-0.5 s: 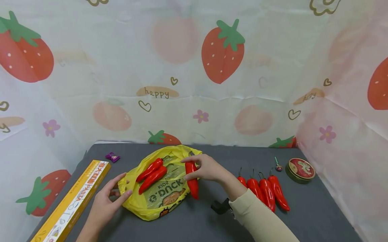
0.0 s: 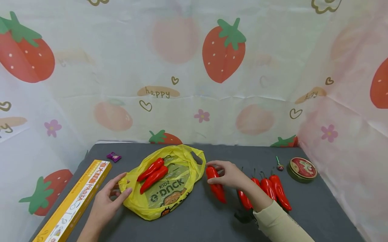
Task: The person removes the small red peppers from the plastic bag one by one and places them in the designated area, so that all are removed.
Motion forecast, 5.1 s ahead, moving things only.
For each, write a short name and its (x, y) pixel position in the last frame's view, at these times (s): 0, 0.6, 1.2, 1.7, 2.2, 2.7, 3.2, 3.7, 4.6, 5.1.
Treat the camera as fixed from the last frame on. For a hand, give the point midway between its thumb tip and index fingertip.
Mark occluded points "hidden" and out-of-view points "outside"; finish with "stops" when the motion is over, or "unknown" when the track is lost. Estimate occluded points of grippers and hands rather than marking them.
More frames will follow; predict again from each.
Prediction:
red chili pepper: (216, 185) (232, 192) (234, 194) (231, 190) stops
red chili pepper: (154, 178) (154, 178) (154, 178) (154, 178) (154, 178) (154, 178) (154, 178) (153, 179) (169, 171) (192, 170)
right hand: (203, 169) (219, 176) (224, 178) (217, 170) (198, 160) (178, 154) (165, 157) (161, 169) (169, 155) (188, 153)

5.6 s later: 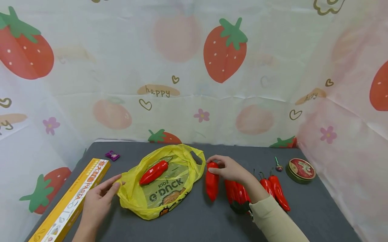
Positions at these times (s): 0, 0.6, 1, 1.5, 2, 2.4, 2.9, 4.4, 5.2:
red chili pepper: (212, 182) (221, 190) stops
red chili pepper: (154, 172) (154, 172) (154, 172) (154, 172) (154, 172) (154, 172) (151, 174) (147, 171) (189, 163)
right hand: (204, 163) (211, 171) (211, 174) (211, 168) (199, 158) (180, 156) (162, 158) (156, 161) (186, 145)

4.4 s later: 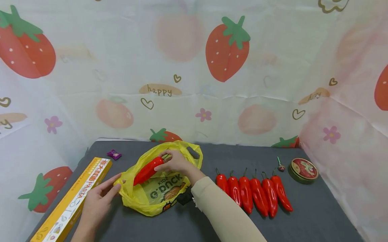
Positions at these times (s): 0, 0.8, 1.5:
red chili pepper: (149, 171) (191, 164) (209, 188)
right hand: (157, 160) (187, 144) (202, 171)

